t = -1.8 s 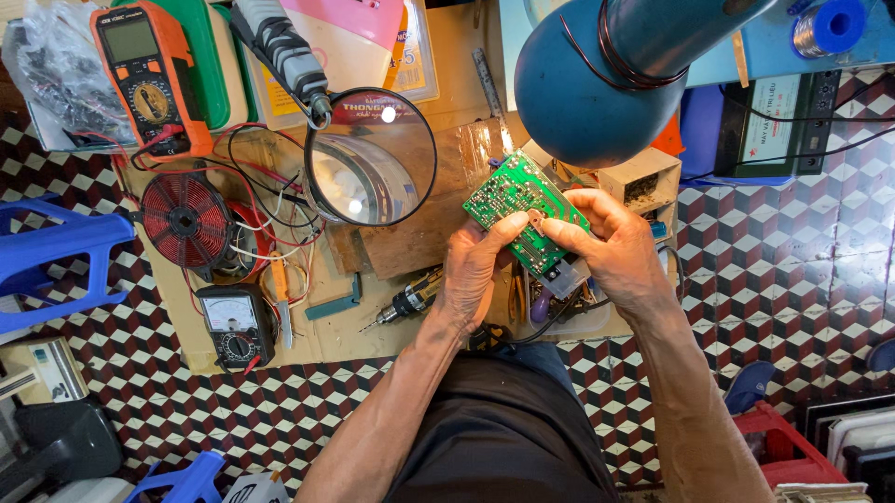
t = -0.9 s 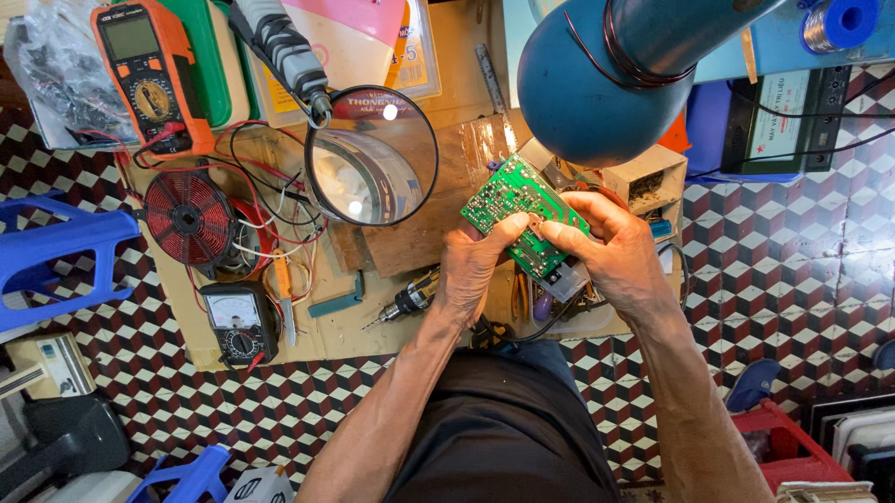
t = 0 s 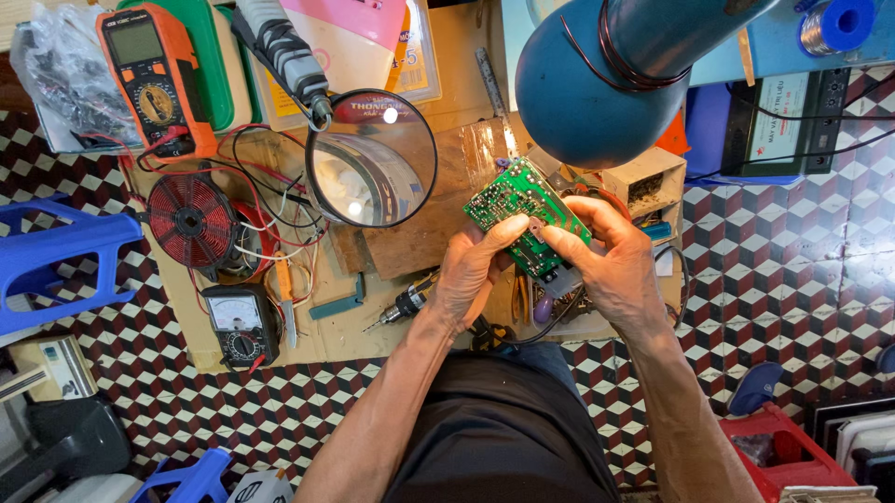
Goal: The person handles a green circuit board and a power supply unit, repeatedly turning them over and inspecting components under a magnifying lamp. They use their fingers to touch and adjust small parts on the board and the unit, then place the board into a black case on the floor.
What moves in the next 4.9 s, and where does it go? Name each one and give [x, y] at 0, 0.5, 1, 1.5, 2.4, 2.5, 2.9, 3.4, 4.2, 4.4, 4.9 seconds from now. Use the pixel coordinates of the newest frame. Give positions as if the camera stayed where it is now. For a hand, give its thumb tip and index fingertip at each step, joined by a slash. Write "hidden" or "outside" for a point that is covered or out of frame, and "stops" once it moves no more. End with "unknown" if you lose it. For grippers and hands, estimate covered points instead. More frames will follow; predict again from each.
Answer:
green circuit board with heatsink: [530, 224] [528, 215] [527, 214] [528, 216] [523, 210] [522, 211] [523, 214] [519, 217] [518, 213] [511, 218] [496, 226]
left hand: [516, 224]/[525, 210] [527, 224]/[532, 207] [526, 224]/[532, 208] [526, 222]/[532, 206] [517, 221]/[526, 208] [515, 227]/[523, 210] [517, 244]/[508, 214] [511, 248]/[502, 213] [511, 247]/[506, 219] [506, 244]/[506, 213] [484, 226]/[498, 214]
right hand: [550, 232]/[551, 206] [547, 230]/[550, 203] [544, 231]/[549, 203] [544, 231]/[550, 205] [525, 231]/[540, 218] [527, 230]/[540, 217] [527, 235]/[534, 224] [522, 243]/[529, 228] [523, 238]/[531, 223] [535, 236]/[544, 225] [556, 245]/[559, 229]

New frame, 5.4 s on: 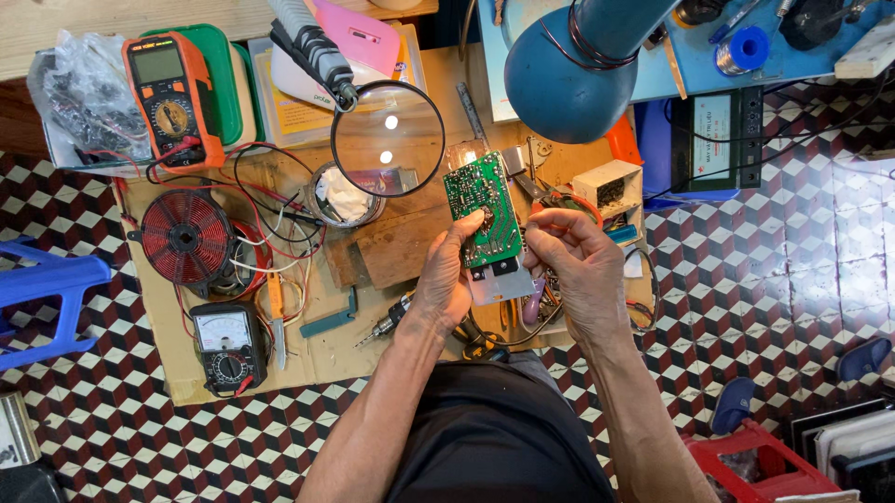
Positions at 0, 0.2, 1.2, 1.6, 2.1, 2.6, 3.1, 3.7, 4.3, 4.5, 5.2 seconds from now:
green circuit board with heatsink: [487, 221] [486, 221] [498, 246] [461, 313] [394, 297] [402, 298] [404, 303] [423, 326] outside outside [462, 424]
black power cord: [520, 341] [520, 341] [520, 341] [520, 341] [525, 266] [502, 252] [525, 256] [725, 300] hidden outside [540, 265]
left hand: [474, 215]/[488, 216] [479, 220]/[492, 220] [505, 234]/[503, 233] [469, 312]/[466, 303] [393, 294]/[395, 285] [402, 295]/[404, 285] [406, 301]/[409, 289] [422, 325]/[427, 314] outside/[378, 492] outside [461, 425]/[460, 408]
right hand: [535, 238]/[535, 219] [528, 239]/[526, 223] [561, 245]/[568, 223] [568, 235]/[578, 212] [562, 255]/[575, 239] [537, 242]/[547, 246] [569, 242]/[576, 245] [774, 313]/[770, 305] unknown

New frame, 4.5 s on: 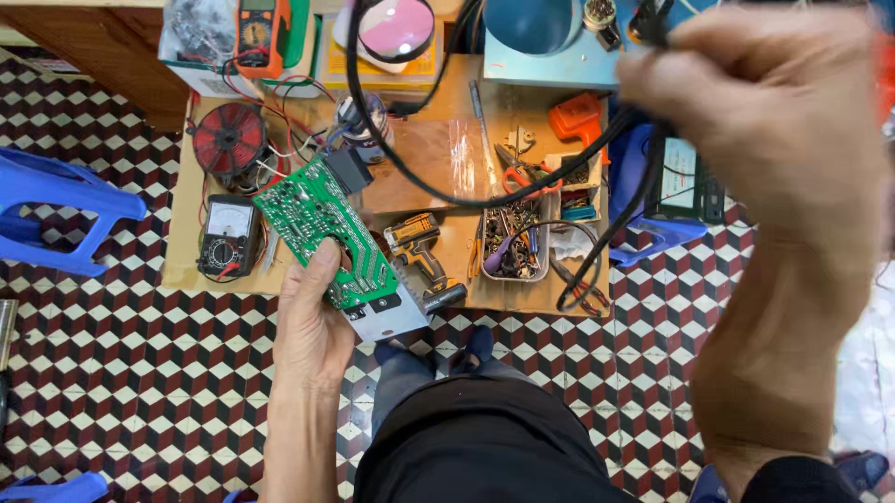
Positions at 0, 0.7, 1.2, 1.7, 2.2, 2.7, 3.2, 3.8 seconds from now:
green circuit board with heatsink: [333, 242] [432, 308] [438, 307] [442, 378] outside outside outside outside
black power cord: [524, 154] [523, 252] [524, 252] [542, 325] [369, 447] [321, 473] [335, 470] [335, 470]
left hand: [327, 251]/[341, 237] [432, 301]/[434, 298] [434, 299]/[435, 291] [435, 379]/[439, 363] outside outside outside outside
right hand: [658, 77]/[654, 90] [561, 257]/[565, 254] [560, 260]/[568, 265] [556, 335]/[557, 335] [398, 450]/[391, 448] [343, 491]/[341, 493] [381, 497]/[371, 467] [435, 477]/[404, 469]

